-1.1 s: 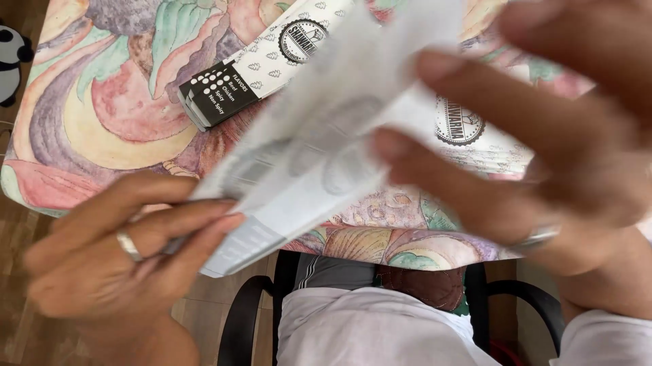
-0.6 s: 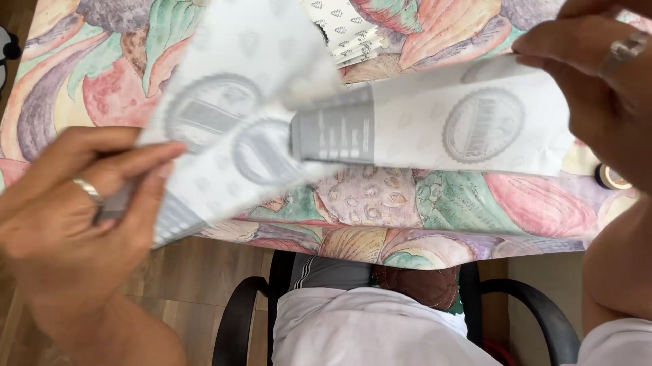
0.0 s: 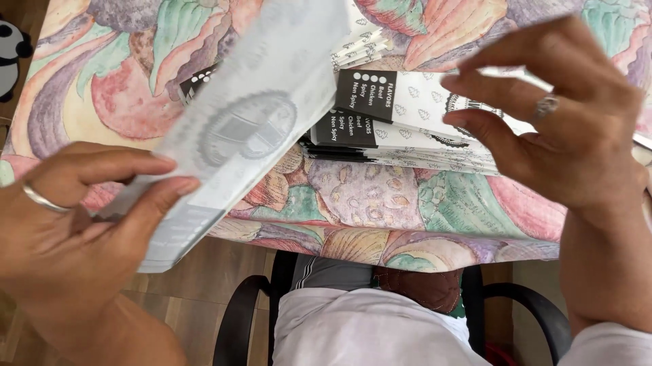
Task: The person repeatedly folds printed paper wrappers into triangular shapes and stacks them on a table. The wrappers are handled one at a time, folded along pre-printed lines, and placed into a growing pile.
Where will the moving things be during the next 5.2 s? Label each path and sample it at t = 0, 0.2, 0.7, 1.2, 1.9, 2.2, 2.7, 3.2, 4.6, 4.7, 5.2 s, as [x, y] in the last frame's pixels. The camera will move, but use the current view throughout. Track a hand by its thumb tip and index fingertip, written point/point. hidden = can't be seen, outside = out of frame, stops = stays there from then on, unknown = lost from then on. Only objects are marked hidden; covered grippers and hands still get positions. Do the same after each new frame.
handful of white printed shawarma wrappers: [244, 127] [267, 144] [214, 141] [254, 154] [282, 114] [264, 128] [224, 92] [206, 19] [268, 45] stops
white and black paper wrapper: [260, 127] [308, 108] [492, 142] [492, 142] [492, 142] [492, 142] [492, 142] [492, 142] hidden hidden hidden
white and black paper wrapper: hidden hidden [262, 142] [297, 155] [330, 139] [309, 124] [414, 131] [476, 135] [436, 115] [429, 120] [425, 129]
left hand: [195, 168]/[153, 163] [235, 176]/[189, 184] [167, 200]/[123, 185] [210, 201]/[165, 160] [222, 154]/[203, 152] [200, 137]/[175, 132] [174, 140]/[129, 100] outside [409, 186]/[424, 73] [403, 190]/[423, 80] [388, 180]/[412, 78]
right hand: [440, 117]/[452, 90] [390, 110]/[448, 20] [330, 118]/[366, 60] [372, 110]/[404, 61] [465, 44]/[483, 40] [464, 101]/[492, 37] unknown

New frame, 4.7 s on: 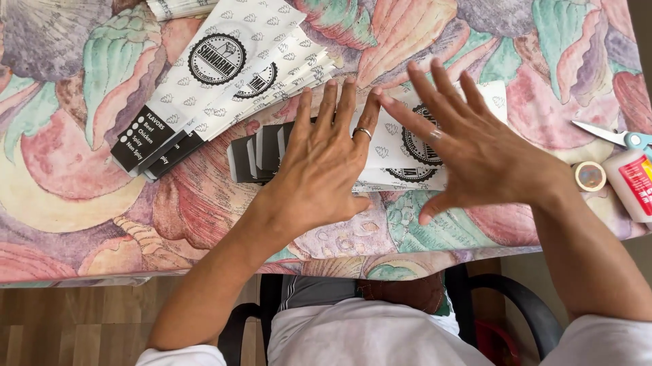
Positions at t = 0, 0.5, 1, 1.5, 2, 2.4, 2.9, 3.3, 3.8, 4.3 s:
handful of white printed shawarma wrappers: [211, 71] [211, 71] [211, 71] [211, 71] [234, 80] [234, 78] [241, 78] [249, 93] [218, 51] [206, 27]
fanned pile of printed shawarma wrappers: [250, 91] [250, 91] [250, 91] [250, 91] [249, 101] [242, 101] [249, 102] [256, 114] [232, 75] [231, 63]
white and black paper wrapper: [387, 137] [385, 147] [374, 152] stops
left hand: [372, 208]/[374, 97] [356, 198]/[363, 96] [390, 171]/[381, 110] [280, 126]/[237, 37] [233, 144]/[190, 34] [223, 141]/[201, 34] [226, 140]/[201, 79] [202, 129]/[198, 64] [164, 143]/[178, 49] [185, 120]/[238, 74]
right hand: [425, 222]/[391, 93] [411, 196]/[375, 96] [399, 163]/[387, 114] [400, 171]/[392, 114] [347, 119]/[316, 41] [303, 116]/[207, 29] [263, 103]/[223, 29] [280, 68]/[253, 27] outside/[251, 2] outside

